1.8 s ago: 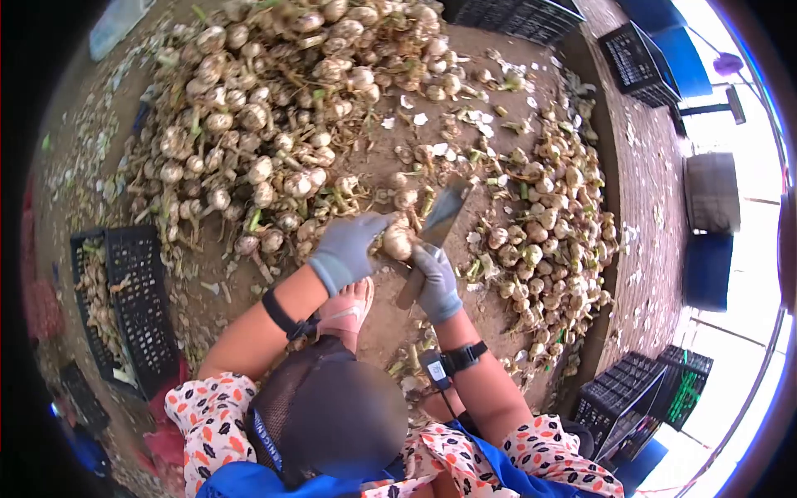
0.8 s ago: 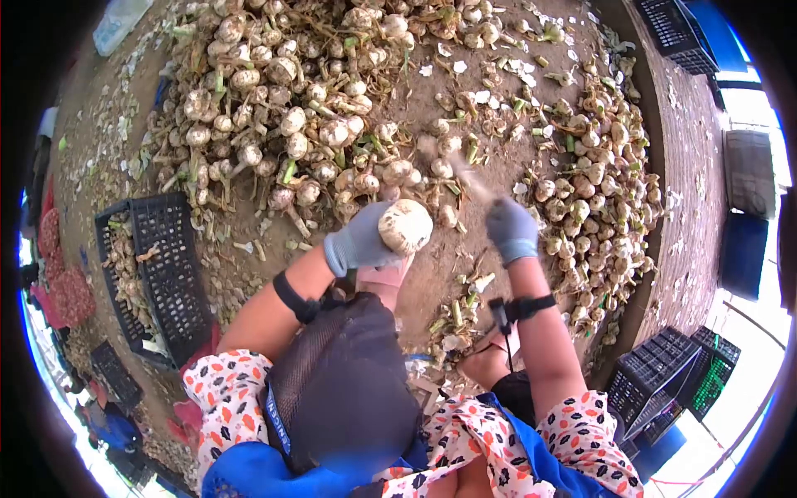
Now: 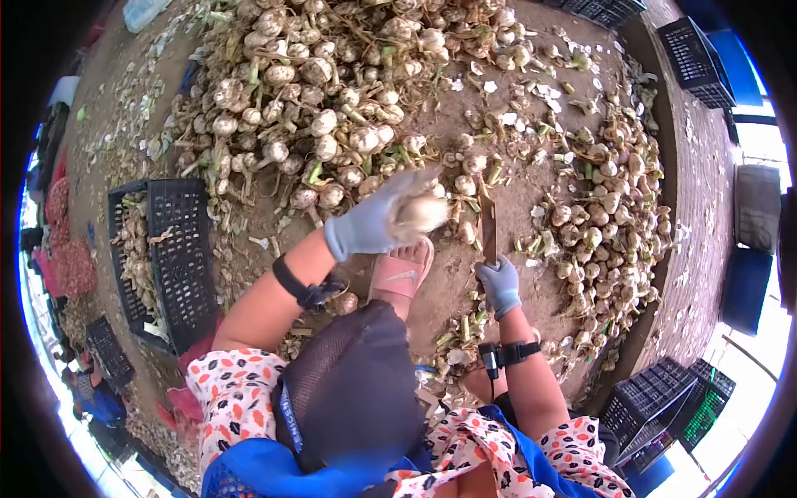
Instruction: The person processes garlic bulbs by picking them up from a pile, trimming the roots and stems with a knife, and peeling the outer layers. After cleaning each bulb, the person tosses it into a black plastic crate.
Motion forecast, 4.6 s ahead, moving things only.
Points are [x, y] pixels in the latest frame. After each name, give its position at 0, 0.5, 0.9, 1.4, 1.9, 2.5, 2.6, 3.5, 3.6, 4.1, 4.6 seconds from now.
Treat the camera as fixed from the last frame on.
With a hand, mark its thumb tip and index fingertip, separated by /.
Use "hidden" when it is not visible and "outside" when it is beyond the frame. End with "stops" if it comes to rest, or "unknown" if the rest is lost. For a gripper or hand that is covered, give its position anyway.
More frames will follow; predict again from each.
cleaver knife: [488, 229] [471, 231] [499, 181] [421, 252] [482, 219] [490, 215] [489, 224] [466, 251] [457, 246] [489, 187] [501, 205]
garlic bulb: [324, 122] [337, 111] [440, 204] [427, 216] [424, 231] [420, 252] [416, 257] hidden hidden hidden hidden
garlic bulb: [364, 139] [364, 139] [364, 139] [364, 139] [364, 139] [364, 139] [364, 139] [364, 139] [364, 139] [431, 221] [427, 229]
left hand: [430, 237]/[444, 174] [350, 124]/[320, 98] [440, 233]/[447, 197] [433, 232]/[442, 224] [426, 266]/[437, 249] [393, 275]/[412, 276] [379, 274]/[402, 275] [344, 135]/[311, 128] [350, 133]/[315, 121] [426, 244]/[429, 187] [438, 257]/[437, 218]
right hand: [477, 263]/[478, 263] [462, 266]/[465, 260] [457, 211]/[455, 202] [463, 260]/[468, 249] [488, 244]/[497, 241] [480, 247]/[485, 244] [479, 254]/[481, 251] [452, 285]/[457, 286] [447, 283]/[452, 283] [448, 221]/[443, 213] [465, 233]/[461, 237]

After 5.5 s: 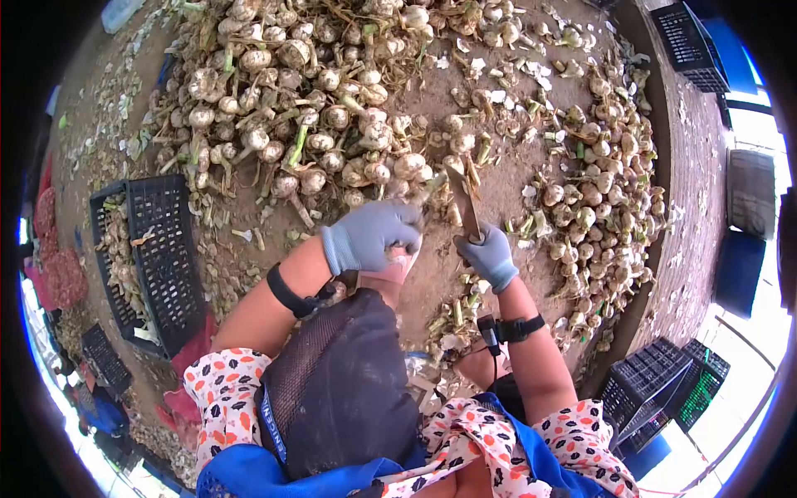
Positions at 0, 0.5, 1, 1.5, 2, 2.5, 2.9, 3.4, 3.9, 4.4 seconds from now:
cleaver knife: [464, 204] [482, 216] [459, 221] [391, 243] [477, 197] [476, 216] [478, 228] [442, 218] [390, 255] [478, 215]
garlic bulb: [398, 240] [367, 210] hidden hidden hidden hidden hidden hidden hidden hidden
garlic bulb: [376, 134] [376, 134] [383, 134] [414, 203] [412, 222] [406, 238] [531, 174] hidden hidden hidden
garlic bulb: hidden hidden hidden [374, 122] [374, 122] [374, 122] [374, 122] [387, 153] [406, 212] [408, 235]
left hand: [401, 255]/[413, 246] [372, 217]/[387, 192] [385, 158]/[358, 121] [424, 232]/[422, 220] [417, 260]/[428, 229] [407, 260]/[422, 250] [435, 187]/[453, 129] [401, 178]/[393, 148] [415, 224]/[428, 216] [417, 259]/[437, 232]
right hand: [457, 240]/[465, 242] [464, 249]/[466, 249] [445, 256]/[449, 256] [441, 243]/[445, 235] [485, 228]/[492, 226] [459, 246]/[465, 243] [466, 262]/[470, 263] [457, 248]/[465, 241] [440, 248]/[442, 240] [477, 234]/[483, 233]

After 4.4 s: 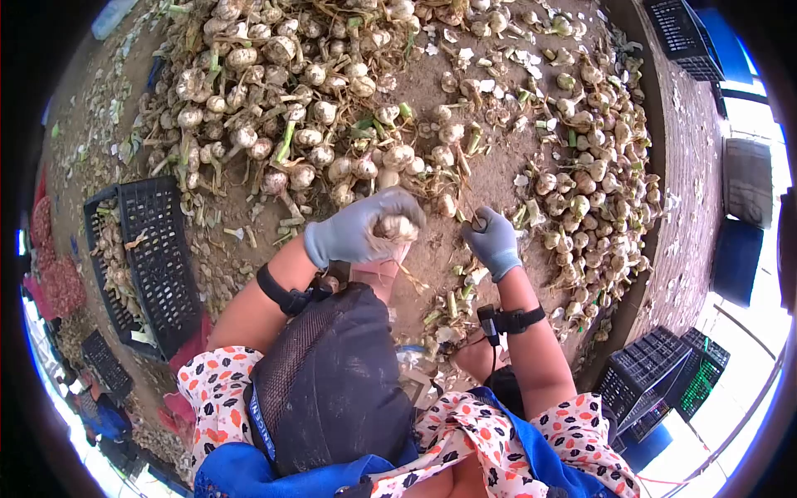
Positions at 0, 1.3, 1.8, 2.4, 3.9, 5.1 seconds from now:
cleaver knife: [468, 205] [383, 263] [462, 205] [462, 216] [419, 169] [438, 235]
garlic bulb: [398, 157] [398, 157] [398, 157] [398, 157] [385, 216] hidden
left hand: [405, 251]/[424, 222] [400, 249]/[421, 230] [396, 256]/[413, 247] [390, 240]/[406, 197] [398, 229]/[408, 192] [299, 124]/[273, 106]
right hand: [468, 224]/[475, 224] [435, 256]/[436, 244] [459, 238]/[468, 240] [453, 244]/[457, 244] [451, 206]/[453, 205] [433, 264]/[439, 265]

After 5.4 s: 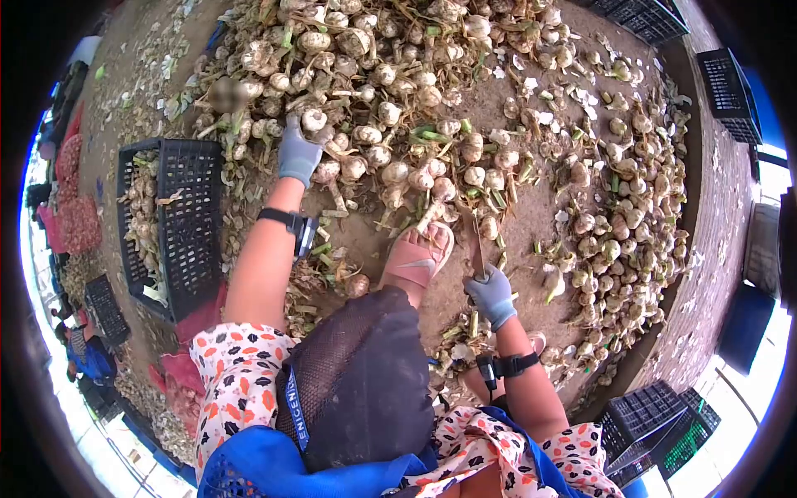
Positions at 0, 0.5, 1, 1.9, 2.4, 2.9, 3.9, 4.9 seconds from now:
cleaver knife: [474, 243] [410, 243] [497, 222] [497, 244] [493, 234] [502, 193] [494, 222] [472, 246]
garlic bulb: [314, 121] [426, 210] [434, 229] hidden hidden hidden hidden hidden
garlic bulb: [342, 132] [342, 132] [342, 132] [334, 125] [362, 135] [437, 220] [436, 244] hidden
left hand: [325, 131]/[291, 115] [433, 226]/[437, 220] [436, 251]/[449, 219] [332, 128]/[339, 96] [361, 140]/[358, 129] [450, 243]/[451, 225] [435, 264]/[457, 246] [350, 133]/[385, 127]
right hand: [465, 279]/[470, 281] [456, 252]/[463, 245] [498, 237]/[505, 236] [476, 277]/[481, 276] [472, 268]/[477, 268] [458, 227]/[459, 224] [492, 253]/[498, 251] [459, 276]/[466, 279]

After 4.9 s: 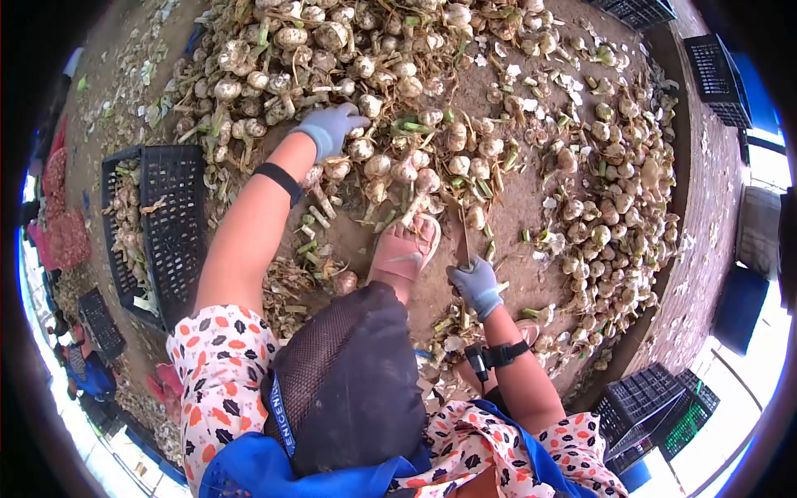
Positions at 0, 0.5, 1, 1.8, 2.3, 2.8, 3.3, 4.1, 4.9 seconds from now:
cleaver knife: [460, 237] [477, 227] [413, 252] [485, 210] [494, 225] [474, 231] [417, 234] [520, 202] [485, 229]
garlic bulb: [354, 127] [368, 141] [407, 208] [415, 247] [382, 235] hidden hidden hidden hidden
pinkish garlic bulb: [315, 173] [315, 173] [315, 173] [315, 173] [315, 173] [307, 172] [394, 204] [391, 241] [374, 232]
left hand: [330, 129]/[365, 120] [356, 129]/[374, 132] [409, 205]/[430, 211] [416, 254]/[433, 238] [400, 255]/[418, 236] [312, 182]/[290, 173] [390, 203]/[405, 200] [398, 264]/[416, 237] [386, 256]/[408, 230]
right hand: [447, 268]/[455, 270] [458, 261]/[464, 261] [453, 254]/[463, 242] [481, 244]/[487, 241] [474, 254]/[477, 254] [457, 263]/[464, 264] [447, 254]/[457, 246] [514, 230]/[521, 232] [473, 264]/[477, 263]

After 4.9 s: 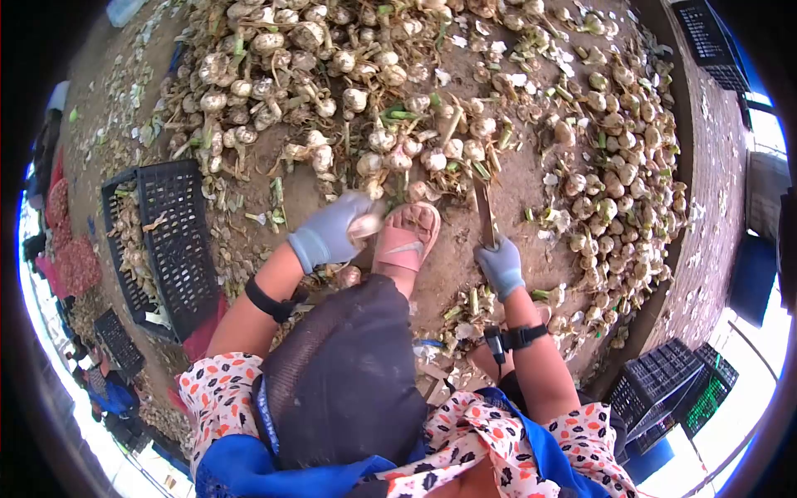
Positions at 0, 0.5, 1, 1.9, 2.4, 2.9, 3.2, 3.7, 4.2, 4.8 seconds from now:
cleaver knife: [484, 212] [471, 218] [399, 238] [465, 205] [379, 251] [475, 166] [473, 198] [497, 218] [488, 221] [410, 232]
garlic bulb: [321, 158] [321, 161] [393, 194] [403, 222] [396, 208] [391, 237] [397, 234] [521, 220] hidden hidden
brownish garlic bulb: [420, 192] [420, 192] [420, 192] [420, 192] [420, 192] [420, 192] [420, 192] [430, 174] [439, 159] [432, 200]
left hand: [381, 248]/[400, 220] [323, 176]/[310, 141] [395, 187]/[415, 185] [405, 256]/[425, 201] [401, 211]/[419, 209] [401, 274]/[417, 238] [404, 253]/[421, 239] [472, 226]/[506, 172] [424, 176]/[434, 138] [439, 210]/[450, 208]
right hand: [475, 249]/[479, 247] [461, 254]/[465, 250] [441, 240]/[447, 229] [464, 232]/[474, 230] [430, 247]/[434, 236] [500, 195]/[500, 197] [471, 231]/[478, 230] [481, 250]/[483, 251] [471, 257]/[478, 260] [460, 235]/[465, 226]

